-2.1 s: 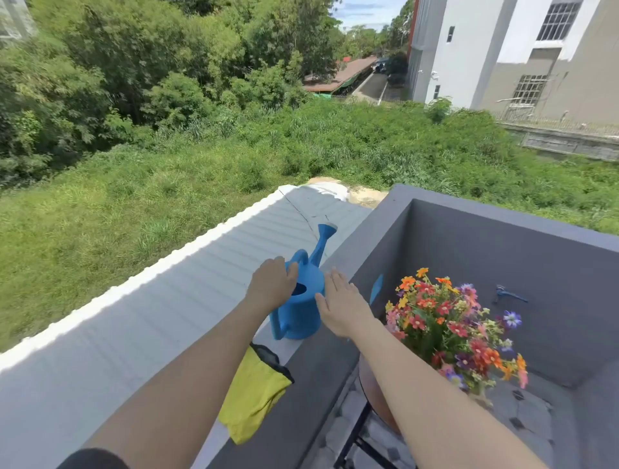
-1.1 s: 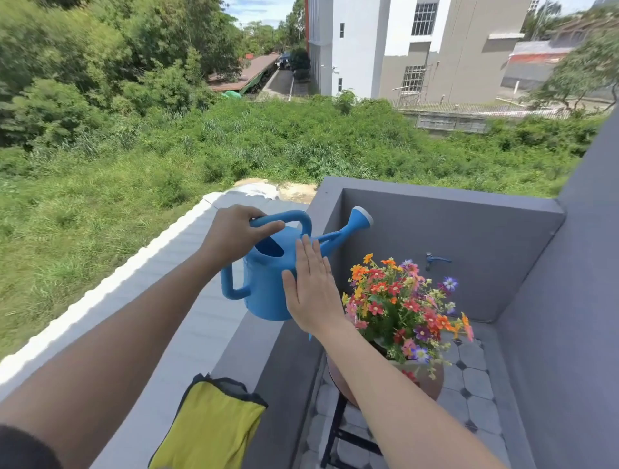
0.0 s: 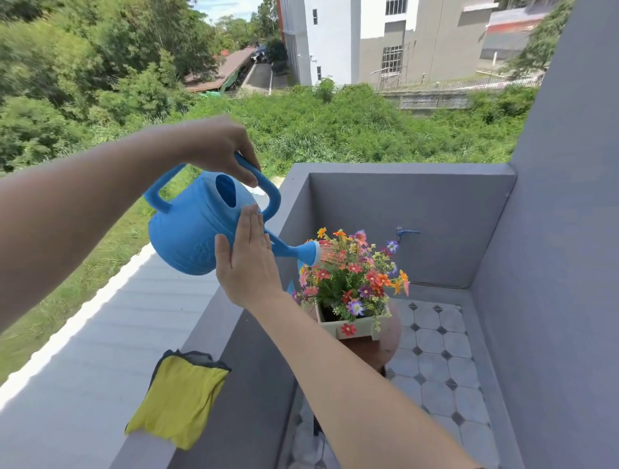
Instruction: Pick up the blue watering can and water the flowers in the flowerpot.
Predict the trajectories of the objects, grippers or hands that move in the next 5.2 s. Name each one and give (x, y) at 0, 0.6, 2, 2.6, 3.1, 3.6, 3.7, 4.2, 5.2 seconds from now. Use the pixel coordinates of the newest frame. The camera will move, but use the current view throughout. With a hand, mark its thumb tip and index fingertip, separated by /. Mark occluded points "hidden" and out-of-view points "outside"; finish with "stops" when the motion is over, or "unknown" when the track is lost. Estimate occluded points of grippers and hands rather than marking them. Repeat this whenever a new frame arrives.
blue watering can: (203, 222) (192, 238) (188, 233) (202, 199) (226, 196) (216, 200) (226, 206) (218, 187) (233, 222)
left hand: (259, 185)/(260, 176) (263, 199)/(267, 191) (267, 185)/(266, 180) (269, 151)/(264, 147) (287, 151)/(282, 149) (283, 154)/(276, 151) (293, 159)/(286, 156) (288, 145)/(279, 142) (303, 173)/(297, 169)
right hand: (219, 236)/(244, 207) (198, 262)/(243, 221) (209, 253)/(243, 212) (221, 220)/(248, 183) (243, 212)/(265, 179) (238, 215)/(259, 180) (248, 218)/(268, 183) (241, 206)/(263, 169) (255, 236)/(279, 198)

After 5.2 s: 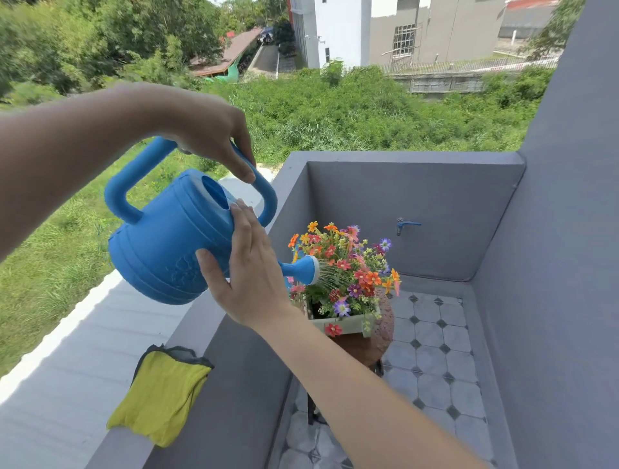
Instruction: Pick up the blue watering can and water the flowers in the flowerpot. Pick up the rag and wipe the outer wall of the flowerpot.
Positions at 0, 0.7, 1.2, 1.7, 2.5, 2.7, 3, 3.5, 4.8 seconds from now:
blue watering can: (177, 235) (191, 237) (177, 227) (180, 207) (195, 232) (190, 258) (204, 284) (200, 279) (204, 283)
left hand: (258, 180)/(253, 176) (273, 178)/(269, 173) (262, 169)/(257, 165) (254, 141)/(252, 136) (241, 157)/(235, 154) (214, 183)/(212, 182) (190, 217)/(193, 214) (165, 243)/(177, 252) (153, 356)/(139, 354)
right hand: (203, 248)/(235, 206) (217, 250)/(247, 202) (209, 244)/(237, 196) (208, 221)/(234, 175) (223, 222)/(239, 194) (209, 239)/(228, 215) (207, 251)/(227, 230) (197, 257)/(207, 239) (187, 360)/(217, 334)

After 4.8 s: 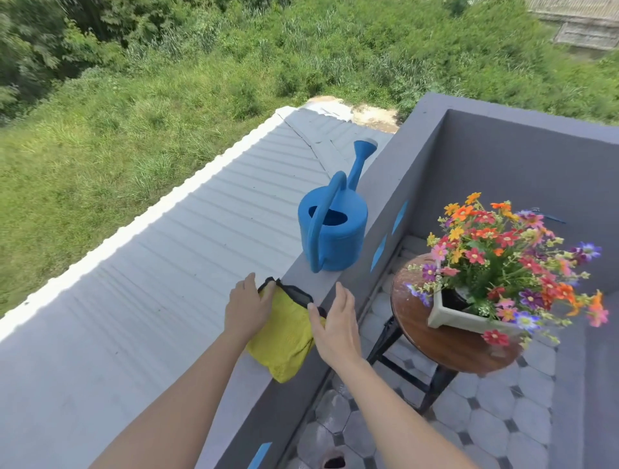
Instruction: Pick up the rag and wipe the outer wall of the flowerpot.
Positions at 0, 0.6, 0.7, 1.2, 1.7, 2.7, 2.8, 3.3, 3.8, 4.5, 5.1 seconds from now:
yellow rag with black trim: (282, 329) (301, 331) (324, 323) (399, 355) (430, 326) (434, 280) (438, 270) (461, 278) (488, 270) (491, 306) (446, 282)
white flowerpot with colorful flowers: (495, 280) (495, 280) (495, 280) (495, 280) (472, 276) (478, 255) (477, 254) (484, 252) (492, 253) (487, 256) (493, 260)
left hand: (272, 285)/(254, 277) (291, 297)/(277, 311) (312, 294)/(301, 308) (391, 323)/(393, 318) (425, 313)/(430, 306) (442, 294)/(436, 295) (458, 282)/(441, 287) (451, 286)/(449, 261) (488, 286)/(503, 261) (478, 318)/(502, 303) (457, 236)/(448, 253)
right hand: (311, 304)/(338, 285) (328, 310)/(330, 307) (352, 307)/(354, 305) (482, 366)/(476, 367) (510, 321)/(507, 317) (521, 268)/(512, 272) (521, 267)/(512, 271) (531, 269)/(517, 269) (529, 274)/(514, 283) (532, 272)/(512, 285) (531, 272)/(508, 286)

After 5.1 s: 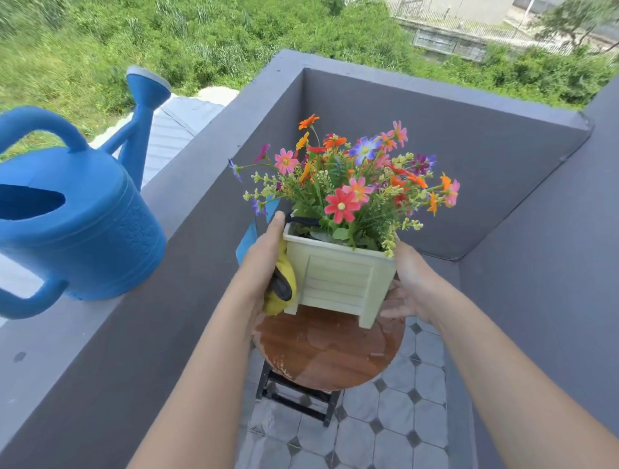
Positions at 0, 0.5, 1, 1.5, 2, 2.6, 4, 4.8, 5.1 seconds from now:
yellow rag with black trim: (280, 280) (304, 280) (337, 287) (306, 238) (288, 257) (285, 262) (291, 252) (331, 242) (333, 248)
white flowerpot with colorful flowers: (343, 237) (349, 235) (376, 237) (375, 236) (371, 241) (378, 245) (360, 254) (375, 233) (378, 231)
left hand: (288, 210)/(294, 236) (314, 238)/(300, 241) (327, 238)/(335, 244) (313, 241)/(323, 249) (281, 256)/(284, 262) (287, 259)/(285, 263) (307, 231)/(287, 233) (341, 240)/(334, 259) (341, 236)/(348, 244)
right hand: (389, 245)/(368, 266) (384, 242)/(408, 258) (390, 270)/(399, 275) (387, 273)/(392, 275) (390, 277)/(390, 280) (393, 286)/(395, 287) (417, 277)/(405, 276) (378, 261)/(434, 292) (389, 260)/(440, 272)

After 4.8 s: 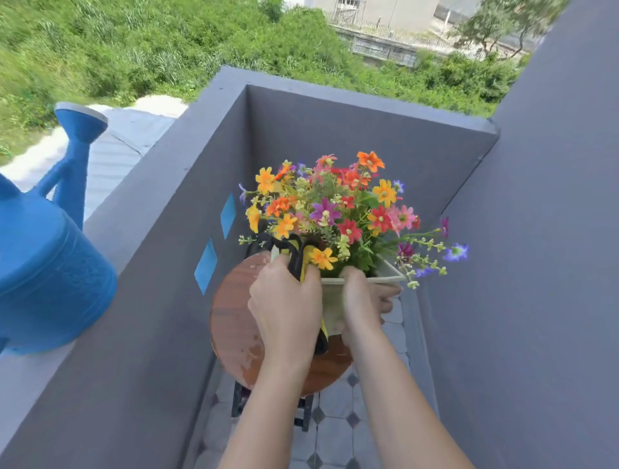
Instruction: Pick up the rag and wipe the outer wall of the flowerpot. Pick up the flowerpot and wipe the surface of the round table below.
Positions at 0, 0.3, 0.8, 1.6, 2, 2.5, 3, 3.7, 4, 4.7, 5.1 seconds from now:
yellow rag with black trim: (298, 259) (300, 264) (301, 249) (279, 283) (281, 265) (278, 296) (279, 288) (308, 269) (317, 290) (301, 239) (303, 255)
white flowerpot with colorful flowers: (337, 247) (338, 243) (344, 242) (349, 251) (348, 250) (339, 263) (337, 259) (350, 250) (359, 252) (381, 223) (415, 205)
left hand: (307, 257)/(302, 274) (306, 254)/(313, 258) (308, 242)/(315, 245) (277, 277)/(280, 287) (287, 259)/(289, 259) (266, 240)/(264, 260) (285, 249)/(270, 261) (310, 257)/(307, 279) (297, 247)/(299, 254) (291, 228)/(292, 230) (308, 270)/(308, 261)
right hand: (341, 270)/(393, 290) (351, 267)/(396, 271) (357, 265)/(378, 270) (362, 272)/(380, 271) (362, 275)/(372, 275) (378, 269)/(376, 278) (383, 253)/(363, 269) (345, 263)/(385, 291) (371, 270)/(392, 288) (408, 251)/(396, 255) (440, 225)/(434, 234)

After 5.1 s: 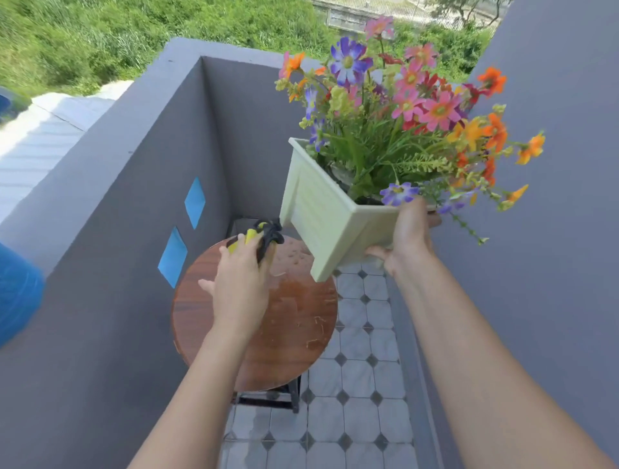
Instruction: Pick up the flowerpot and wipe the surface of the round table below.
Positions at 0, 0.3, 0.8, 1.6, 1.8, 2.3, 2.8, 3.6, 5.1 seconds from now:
yellow rag with black trim: (257, 239) (273, 315) (286, 324) (319, 283) (303, 269) (249, 267) (222, 284) (219, 366) (235, 348)
white flowerpot with colorful flowers: (377, 174) (384, 180) (382, 192) (397, 185) (393, 190) (373, 191) (362, 192) (360, 196) (375, 200)
left hand: (263, 255)/(264, 244) (296, 386)/(289, 347) (298, 309)/(279, 301) (339, 277)/(325, 251) (319, 259)/(301, 235) (264, 253)/(229, 240) (237, 272)/(197, 262) (235, 348)/(193, 342) (274, 347)/(267, 326)
right hand: (403, 194)/(400, 205) (418, 212)/(413, 218) (387, 218)/(399, 228) (413, 203)/(421, 220) (409, 211)/(418, 222) (393, 212)/(396, 224) (373, 214)/(382, 226) (377, 224)/(387, 238) (388, 222)/(406, 230)

